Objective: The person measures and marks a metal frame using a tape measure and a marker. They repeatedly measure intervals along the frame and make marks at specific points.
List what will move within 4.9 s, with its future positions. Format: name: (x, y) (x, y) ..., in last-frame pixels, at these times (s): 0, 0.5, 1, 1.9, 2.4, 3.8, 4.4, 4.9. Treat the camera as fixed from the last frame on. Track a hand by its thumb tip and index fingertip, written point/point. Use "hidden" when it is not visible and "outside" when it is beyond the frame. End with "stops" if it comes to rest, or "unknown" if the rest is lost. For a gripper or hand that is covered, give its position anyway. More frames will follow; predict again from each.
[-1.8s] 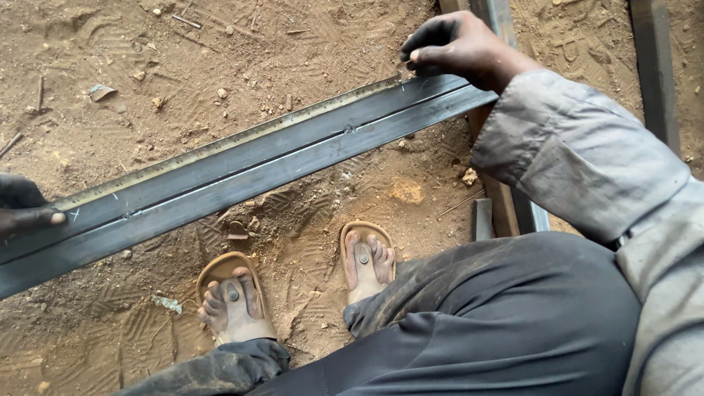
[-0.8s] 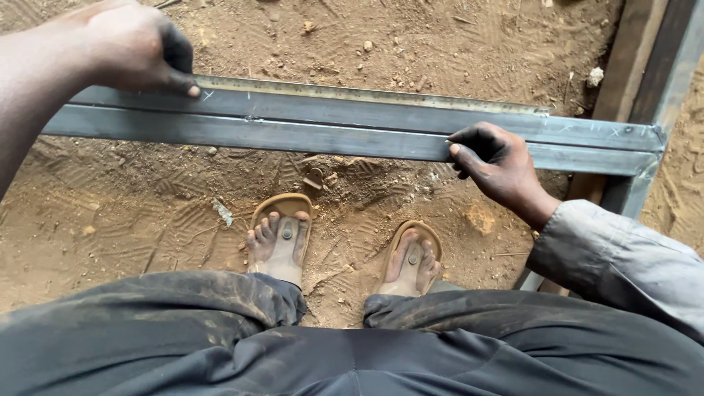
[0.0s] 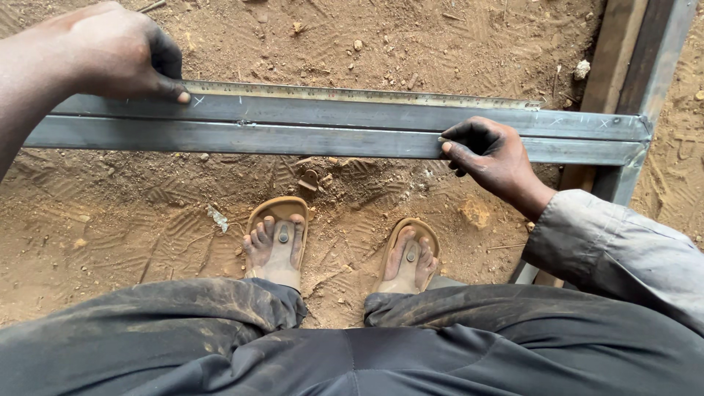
tape measure: (347, 95) (345, 96) (318, 98) (343, 97) (342, 100) (336, 103) stops
small white chalk marker: (442, 139) (442, 135) (440, 134) (438, 137) (422, 118) (403, 115) (412, 115) (413, 116)
left hand: (188, 103)/(169, 83) (186, 104)/(167, 84) (177, 106)/(165, 93) (185, 106)/(168, 88) (182, 109)/(164, 91) (180, 110)/(164, 91) (177, 111)/(161, 93) (165, 109)/(149, 95)
right hand: (445, 146)/(443, 139) (447, 140)/(444, 135) (444, 138)/(443, 136) (445, 139)/(440, 135) (428, 121)/(428, 119) (412, 120)/(413, 116) (420, 120)/(420, 116) (420, 123)/(419, 117)

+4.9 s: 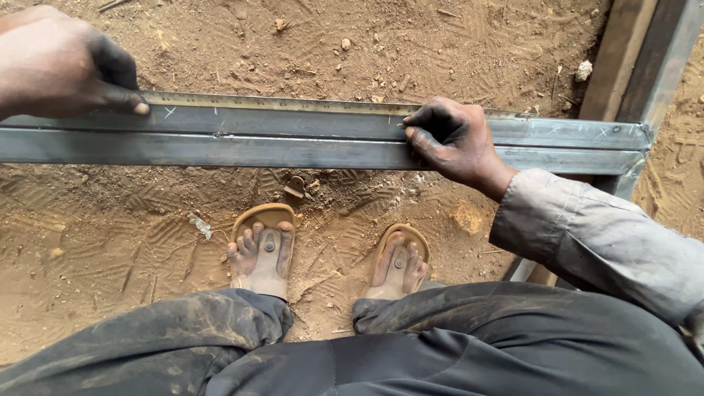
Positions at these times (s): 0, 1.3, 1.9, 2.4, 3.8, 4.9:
small white chalk marker: (403, 124) (402, 117) (402, 117) (401, 125) (405, 125) (383, 112)
left hand: (138, 115)/(120, 99) (143, 124)/(127, 105) (144, 122)/(129, 106) (144, 122)/(130, 103) (140, 121)/(127, 102) (144, 124)/(132, 110)
right hand: (410, 132)/(410, 126) (408, 123)/(410, 116) (409, 122)/(412, 117) (408, 129)/(413, 126) (411, 135)/(412, 121) (385, 119)/(394, 116)

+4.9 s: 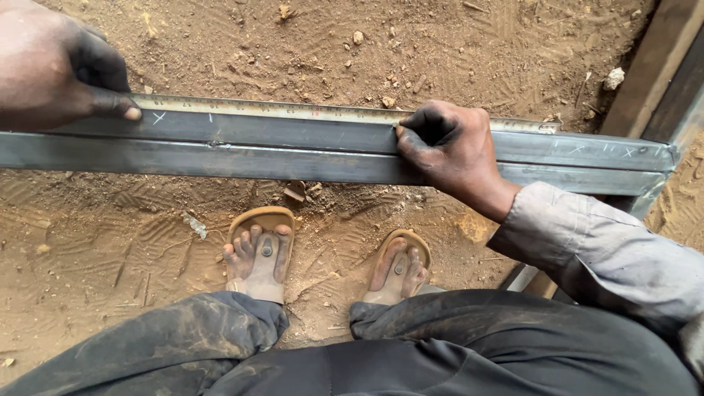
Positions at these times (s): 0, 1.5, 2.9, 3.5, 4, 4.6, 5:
tape measure: (321, 113) (321, 113) (41, 196) outside (253, 46) (210, 241) (218, 244)
small white chalk marker: (397, 125) (415, 130) (393, 158) (448, 249) (465, 326) hidden hidden
left hand: (132, 122)/(118, 106) (128, 122)/(114, 102) (48, 116)/(81, 144) (162, 15)/(135, 37) (137, 103)/(98, 99) (99, 324)/(99, 326) (124, 343)/(128, 340)
right hand: (399, 133)/(409, 129) (420, 134)/(428, 129) (395, 165)/(409, 163) (456, 265)/(462, 256) (474, 345)/(468, 326) outside outside

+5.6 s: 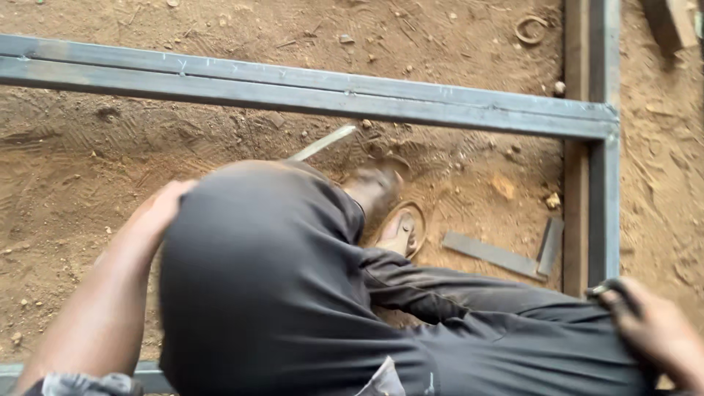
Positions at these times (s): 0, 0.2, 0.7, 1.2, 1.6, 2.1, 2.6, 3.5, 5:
tape measure: (322, 143) (342, 138) (390, 180) (396, 208) (390, 201) (356, 166) (325, 136) (309, 138) (305, 144)
small white chalk marker: hidden hidden (438, 242) (434, 250) (430, 252) (431, 273) (430, 278) (433, 267) (431, 260)
left hand: (226, 200)/(212, 205) (293, 162)/(279, 163) (341, 178)/(336, 174) (340, 197)/(335, 193) (329, 195)/(336, 179) (294, 148)/(284, 145) (262, 129)/(241, 126) (261, 134)/(239, 140) (248, 132)/(241, 145)
right hand: (607, 299)/(607, 296) (570, 277)/(564, 262) (449, 242)/(438, 230) (440, 248)/(436, 239) (436, 252)/(430, 239) (437, 270)/(429, 259) (440, 277)/(432, 260) (439, 266)/(433, 249) (439, 260)/(432, 242)

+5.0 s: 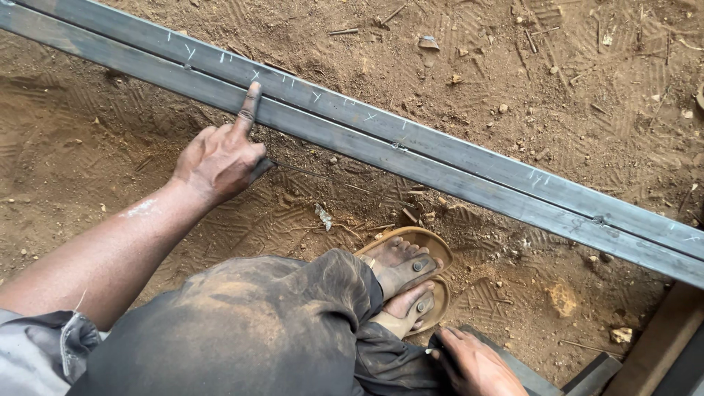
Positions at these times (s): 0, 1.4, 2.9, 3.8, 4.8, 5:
tape measure: (324, 178) (319, 177) (310, 176) (321, 179) (307, 189) (320, 192)
left hand: (255, 151)/(245, 164) (269, 163)/(242, 166) (260, 168)/(248, 155) (265, 168)/(245, 164) (243, 155)/(213, 152) (260, 159)/(228, 155)

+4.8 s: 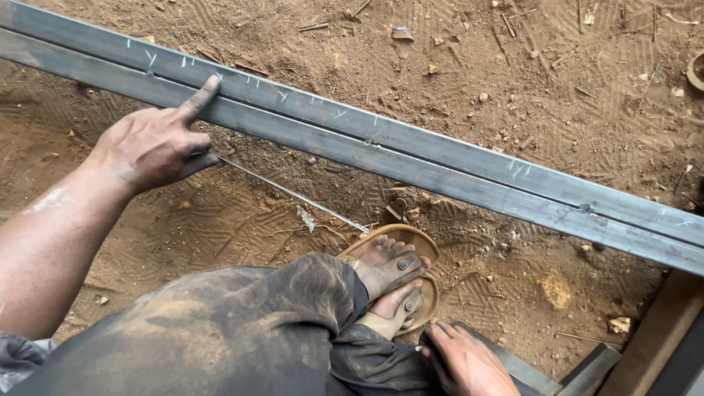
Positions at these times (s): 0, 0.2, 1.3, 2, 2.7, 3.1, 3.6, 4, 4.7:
tape measure: (284, 189) (296, 192) (367, 231) (369, 126) (342, 99) (339, 99) (331, 99) (332, 101) (402, 228)
left hand: (214, 158)/(182, 157) (230, 162)/(196, 159) (296, 181)/(288, 185) (291, 118)/(272, 103) (265, 88)/(255, 72) (267, 87)/(256, 69) (260, 84)/(245, 70) (260, 89)/(243, 68) (327, 234)/(313, 226)
right hand: (428, 356)/(428, 325) (426, 356)/(426, 325) (431, 357)/(433, 324) (424, 353)/(429, 328) (423, 351)/(429, 329) (423, 352)/(428, 327) (423, 350)/(429, 329) (423, 351)/(428, 328) (431, 335)/(423, 318)

